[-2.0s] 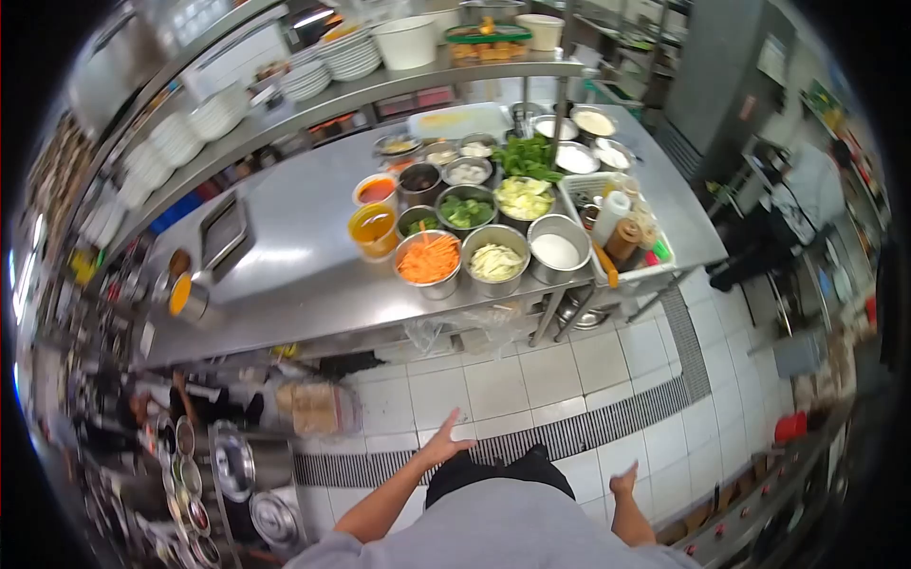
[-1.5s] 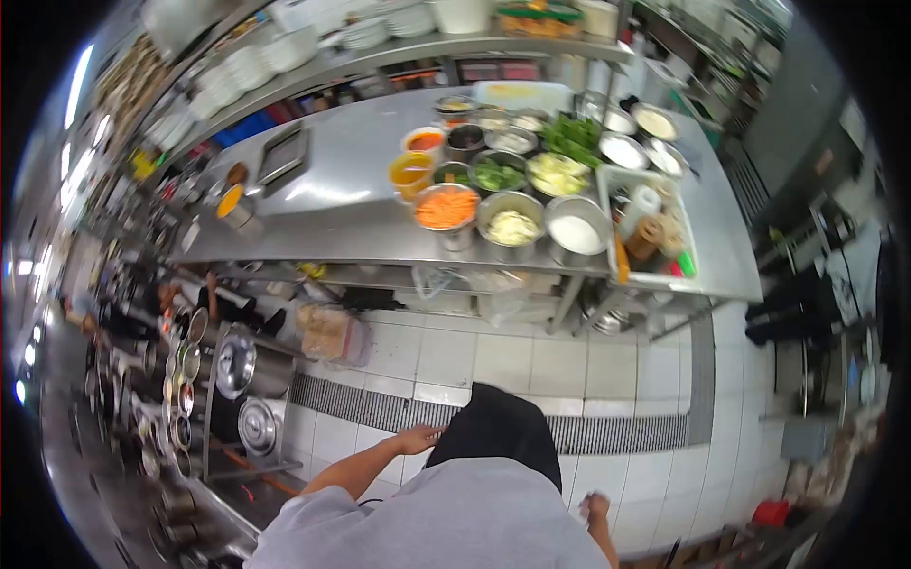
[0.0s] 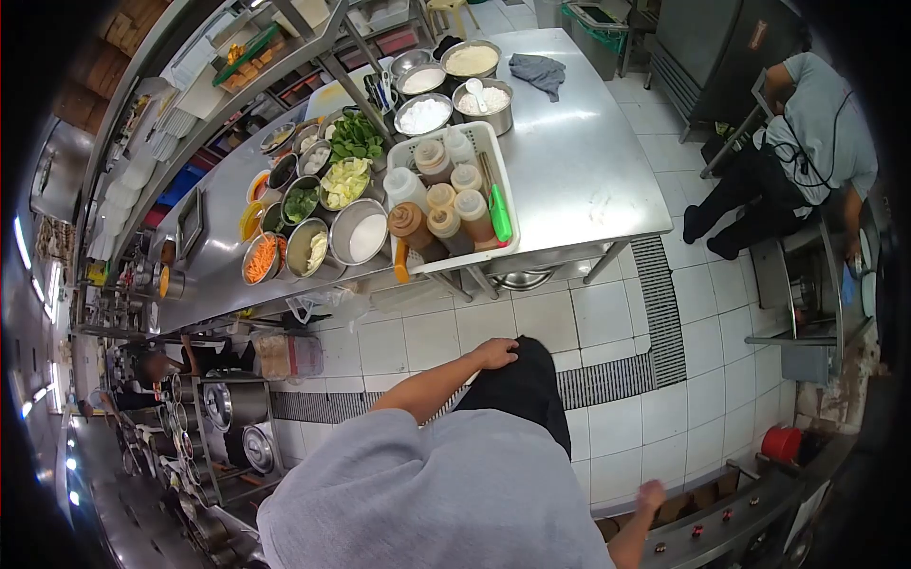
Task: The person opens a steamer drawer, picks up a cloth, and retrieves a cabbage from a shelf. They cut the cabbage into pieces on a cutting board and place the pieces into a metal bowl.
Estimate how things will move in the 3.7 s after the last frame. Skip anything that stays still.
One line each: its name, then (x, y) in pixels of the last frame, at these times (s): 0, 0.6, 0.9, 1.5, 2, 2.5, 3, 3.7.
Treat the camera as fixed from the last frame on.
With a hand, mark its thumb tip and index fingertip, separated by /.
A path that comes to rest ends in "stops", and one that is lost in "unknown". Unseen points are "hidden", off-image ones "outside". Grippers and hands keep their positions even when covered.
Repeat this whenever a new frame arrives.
left hand: (515, 360)/(517, 347) (579, 326)/(558, 325) (589, 324)/(584, 319) (658, 357)/(664, 356) (728, 329)/(728, 326) (786, 348)/(785, 348) (814, 416)/(816, 414) unknown
right hand: (648, 482)/(647, 481) (596, 454)/(599, 454) (555, 488)/(552, 485) (685, 468)/(681, 471) (674, 468)/(672, 472) (682, 463)/(679, 464) (728, 504)/(723, 506) (740, 479)/(735, 478)

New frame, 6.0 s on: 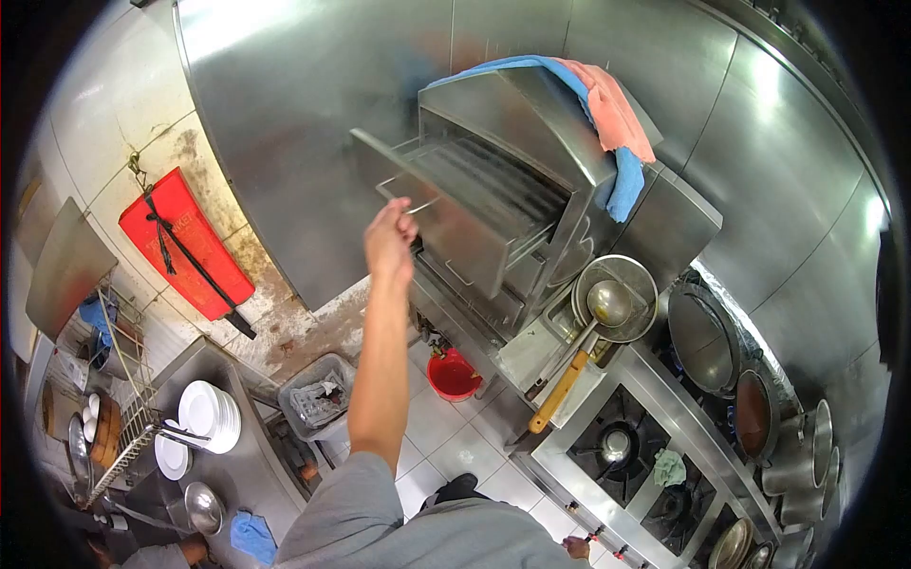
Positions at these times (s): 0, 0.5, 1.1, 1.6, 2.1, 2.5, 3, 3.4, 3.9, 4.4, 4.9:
pink and blue cloths: (609, 117) (609, 117) (609, 117) (609, 117) (609, 117) (609, 117) (605, 114) (615, 145) (767, 443) outside outside
steel steamer drawer: (438, 213) (438, 216) (492, 179) (496, 175) (496, 175) (496, 175) (496, 175) (496, 175) (496, 175) hidden hidden
steel steamer drawer: (463, 300) (463, 300) (463, 300) (463, 300) (443, 296) (424, 308) (467, 280) (473, 281) (473, 281) hidden hidden
left hand: (395, 201)/(407, 201) (387, 201)/(402, 204) (467, 156)/(474, 174) (442, 268)/(449, 273) (425, 300)/(431, 299) (384, 326)/(393, 331) (450, 279)/(453, 286) (452, 280)/(448, 267) (708, 413)/(740, 373) outside outside
right hand: (575, 533)/(564, 535) (582, 531)/(576, 532) (553, 557)/(548, 558) (565, 558)/(568, 554) outside (601, 497)/(607, 488) (617, 141)/(618, 113) (671, 182)/(666, 167) unknown

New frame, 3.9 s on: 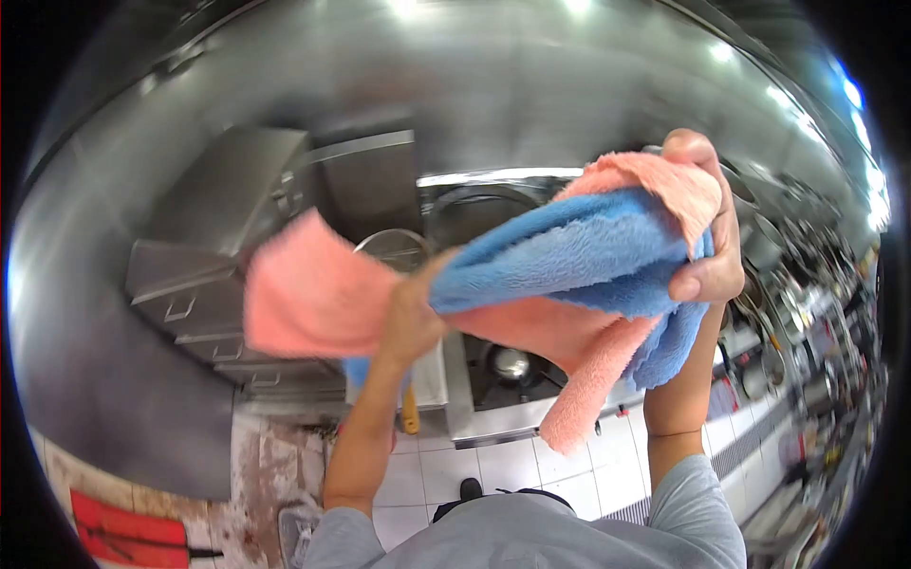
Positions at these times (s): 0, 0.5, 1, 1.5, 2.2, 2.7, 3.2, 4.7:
pink and blue cloths: (548, 270) (726, 435) (700, 503) (759, 492) hidden hidden hidden hidden
left hand: (467, 308)/(454, 251) (650, 476)/(660, 465) (707, 506)/(713, 497) (756, 495)/(758, 491) unknown
right hand: (686, 292)/(651, 137) (783, 372)/(782, 366) (699, 508)/(683, 505) (743, 518)/(746, 516) unknown

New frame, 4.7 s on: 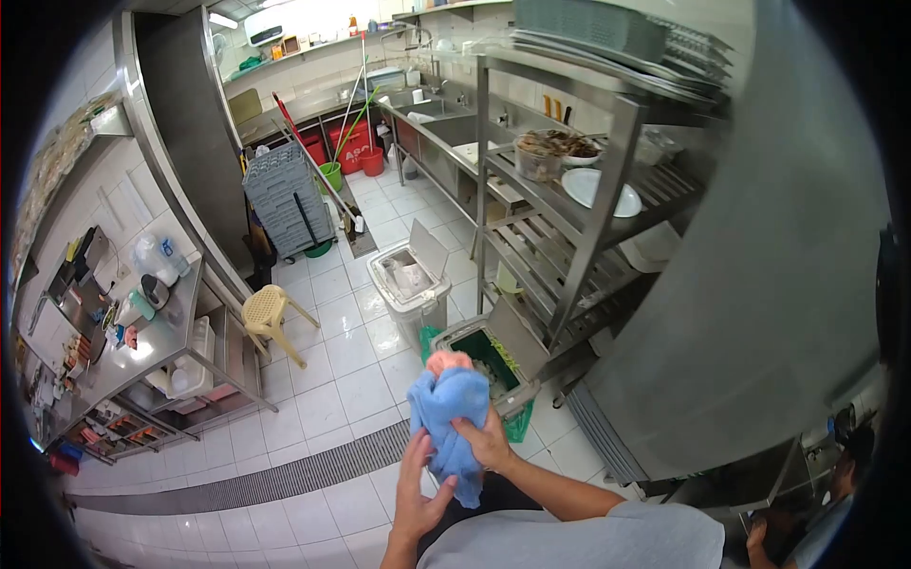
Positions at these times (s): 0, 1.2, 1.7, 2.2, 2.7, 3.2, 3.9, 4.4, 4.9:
pink and blue cloths: (451, 413) hidden (579, 46) (459, 38) (450, 49) hidden hidden hidden hidden

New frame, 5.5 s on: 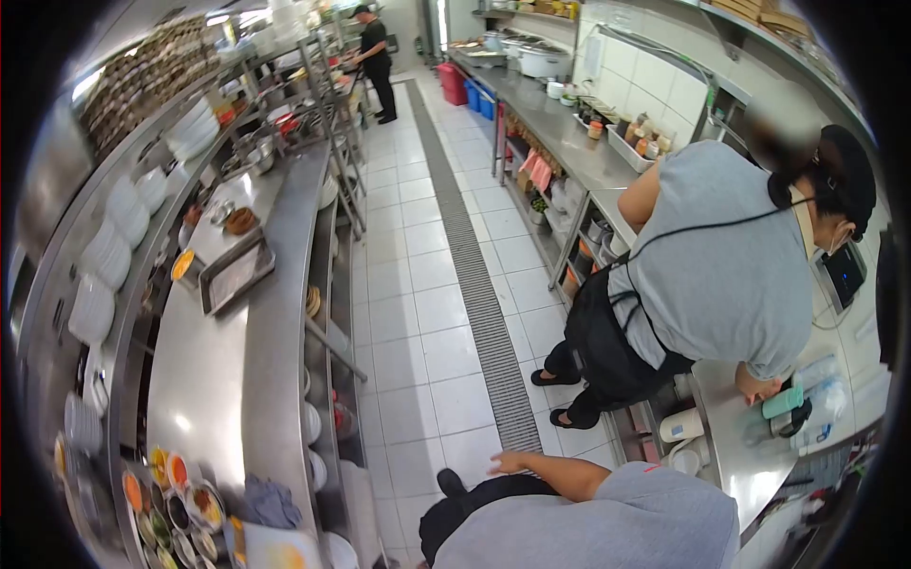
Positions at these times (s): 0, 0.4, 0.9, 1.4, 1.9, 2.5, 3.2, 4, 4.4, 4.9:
left hand: (393, 538)/(394, 542) (333, 427)/(332, 425) (416, 391)/(411, 391) (380, 313)/(379, 315) (383, 229)/(381, 231) (395, 225)/(392, 233) (375, 195)/(372, 201) (365, 184)/(361, 190) (380, 164)/(377, 169) (392, 154)/(390, 159)
right hand: (485, 475)/(489, 459) (484, 433)/(495, 428) (491, 361)/(499, 363) (484, 308)/(492, 312) (471, 281)/(473, 289) (448, 217)/(451, 221) (454, 223)/(458, 226) (429, 185)/(433, 190) (428, 157)/(431, 161) (450, 184)/(452, 187)

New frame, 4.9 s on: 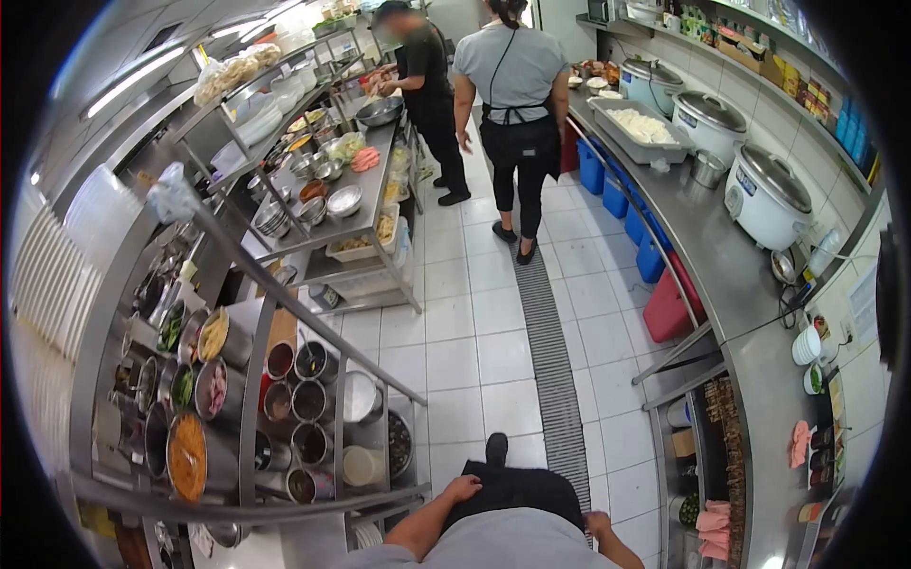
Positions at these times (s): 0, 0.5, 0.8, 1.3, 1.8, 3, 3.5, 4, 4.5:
left hand: (482, 487)/(478, 481) (485, 418)/(482, 411) (494, 424)/(490, 418) (540, 412)/(549, 410) (603, 368)/(605, 367) (641, 409)/(631, 407) (630, 410)/(618, 409) (631, 411)/(616, 411) (630, 385)/(616, 384)
right hand: (580, 523)/(582, 521) (586, 462)/(588, 464) (584, 449)/(589, 455) (611, 427)/(603, 433) (642, 405)/(639, 402) (716, 283)/(724, 261) (718, 284)/(721, 275) stops

